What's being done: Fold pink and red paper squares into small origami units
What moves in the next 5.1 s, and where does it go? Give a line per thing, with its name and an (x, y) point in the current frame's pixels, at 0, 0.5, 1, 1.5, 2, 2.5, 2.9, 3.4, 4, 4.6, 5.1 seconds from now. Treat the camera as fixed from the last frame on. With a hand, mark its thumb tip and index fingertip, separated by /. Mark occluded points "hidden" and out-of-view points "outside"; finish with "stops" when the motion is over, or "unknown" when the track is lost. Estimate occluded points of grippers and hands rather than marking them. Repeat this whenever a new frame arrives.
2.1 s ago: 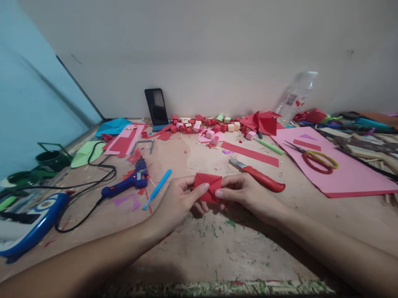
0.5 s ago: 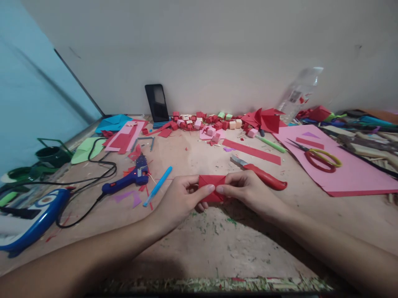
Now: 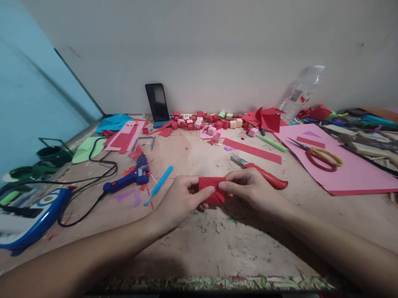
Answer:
small folded red paper square: (213, 190) (213, 192) (214, 194) (206, 181) (207, 182) (213, 186) (215, 186) (216, 187) (215, 191) (216, 189) (216, 187)
left hand: (216, 189)/(217, 194) (218, 191)/(219, 193) (219, 194)/(221, 196) (213, 180)/(211, 191) (213, 182)/(212, 190) (215, 184)/(214, 187) (216, 186)/(213, 190) (215, 185)/(211, 185) (214, 188)/(214, 187) (209, 191)/(218, 187) (217, 184)/(217, 190)
right hand: (215, 187)/(227, 198) (215, 188)/(225, 197) (219, 184)/(228, 198) (212, 191)/(217, 205) (208, 199)/(216, 207) (216, 187)/(223, 198) (214, 188)/(214, 192) (215, 186)/(216, 191) (216, 190)/(213, 188) (216, 183)/(216, 185) (215, 182)/(216, 188)

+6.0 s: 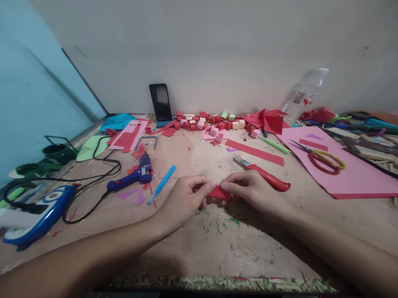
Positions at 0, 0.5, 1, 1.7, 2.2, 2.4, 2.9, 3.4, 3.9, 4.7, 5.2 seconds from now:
small folded red paper square: (218, 193) (217, 191) (219, 191) (223, 192) (222, 191) (221, 193) (220, 195) (220, 196) (220, 198) (218, 185) (220, 182)
left hand: (217, 184)/(214, 201) (216, 183)/(214, 196) (219, 186)/(214, 201) (220, 189)/(218, 199) (218, 187)/(219, 194) (218, 188)/(221, 195) (218, 188)/(222, 198) (218, 188)/(222, 198) (216, 189)/(221, 199) (219, 187)/(218, 200) (220, 190)/(218, 202)
right hand: (217, 187)/(221, 198) (218, 186)/(220, 199) (220, 184)/(224, 197) (219, 187)/(218, 195) (219, 187)/(222, 198) (218, 189)/(218, 198) (218, 190)/(220, 199) (218, 189)/(217, 195) (218, 189)/(219, 197) (213, 195)/(217, 205) (214, 194)/(219, 206)

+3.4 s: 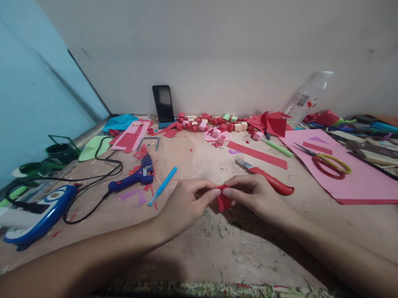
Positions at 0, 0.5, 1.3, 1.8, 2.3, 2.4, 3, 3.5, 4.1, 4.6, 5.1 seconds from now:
small folded red paper square: (223, 199) (222, 201) (221, 187) (222, 185) (225, 185) (227, 187) (226, 192) (228, 193) (219, 187) (227, 188) (226, 193)
left hand: (220, 191)/(224, 201) (219, 191)/(223, 202) (221, 190)/(220, 203) (222, 193)/(220, 205) (224, 198)/(222, 212) (224, 199)/(220, 214) (225, 202)/(218, 218) (226, 204)/(218, 220) (225, 206)/(210, 212) (227, 198)/(221, 195) (227, 199)/(223, 199)
right hand: (221, 192)/(219, 198) (221, 192)/(221, 201) (216, 198)/(219, 208) (216, 197)/(221, 209) (221, 187)/(233, 204) (221, 186)/(234, 204) (224, 182)/(231, 199) (230, 177)/(235, 197) (215, 198)/(213, 194) (220, 193)/(212, 187) (224, 187)/(219, 179)

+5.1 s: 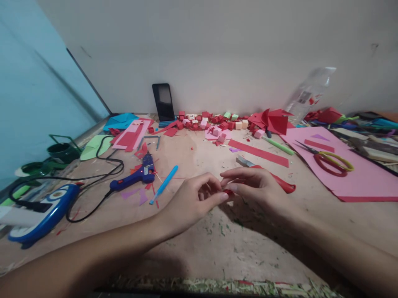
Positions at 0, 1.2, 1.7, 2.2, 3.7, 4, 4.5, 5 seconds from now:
small folded red paper square: (228, 191) (226, 186) (222, 185) (223, 189) (219, 192) (221, 195) (220, 188) (222, 187)
left hand: (228, 197)/(224, 197) (221, 186)/(218, 183) (222, 187)/(216, 184) (222, 187)/(217, 185) (219, 189)/(216, 187) (217, 191)/(218, 192) (220, 196)/(221, 185) (221, 184)/(219, 193)
right hand: (225, 185)/(221, 177) (226, 185)/(223, 166) (222, 184)/(221, 179) (220, 189)/(220, 191) (221, 190)/(216, 190) (229, 188)/(216, 187) (223, 185)/(219, 182) (221, 187)/(220, 187)

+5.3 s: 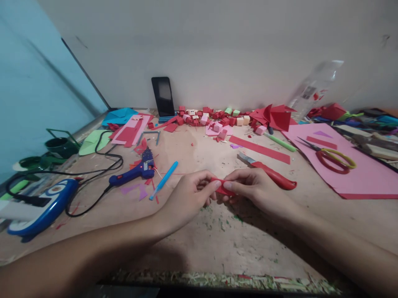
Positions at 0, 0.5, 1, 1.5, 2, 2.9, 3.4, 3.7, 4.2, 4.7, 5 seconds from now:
small folded red paper square: (221, 186) (222, 185) (221, 191) (220, 193) (221, 192) (225, 183) (227, 189) (226, 190) (218, 179) (220, 177) (224, 181)
left hand: (223, 183)/(221, 195) (222, 180)/(220, 189) (224, 185)/(220, 198) (221, 183)/(220, 201) (222, 182)/(221, 199) (227, 186)/(223, 184) (237, 202)/(231, 193) (238, 202)/(231, 190) (228, 186)/(223, 184) (219, 176)/(217, 173) (223, 181)/(221, 178)
right hand: (218, 185)/(222, 191) (218, 184)/(217, 194) (219, 187)/(215, 201) (218, 188)/(218, 203) (218, 187)/(219, 201) (226, 179)/(228, 194) (229, 187)/(229, 203) (226, 186)/(228, 201) (222, 192)/(215, 171) (225, 179)/(217, 177) (222, 181)/(218, 185)

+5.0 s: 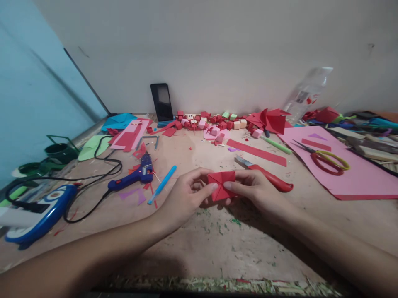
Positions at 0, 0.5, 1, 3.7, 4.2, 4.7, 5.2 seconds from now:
left hand: (220, 185)/(219, 181) (219, 186)/(221, 183) (212, 185)/(213, 175) unknown
right hand: (219, 184)/(216, 188) (217, 191)/(219, 194) (219, 183)/(221, 188) (223, 181)/(227, 190) (223, 181)/(228, 192) (220, 181)/(221, 188) (219, 182)/(214, 188)

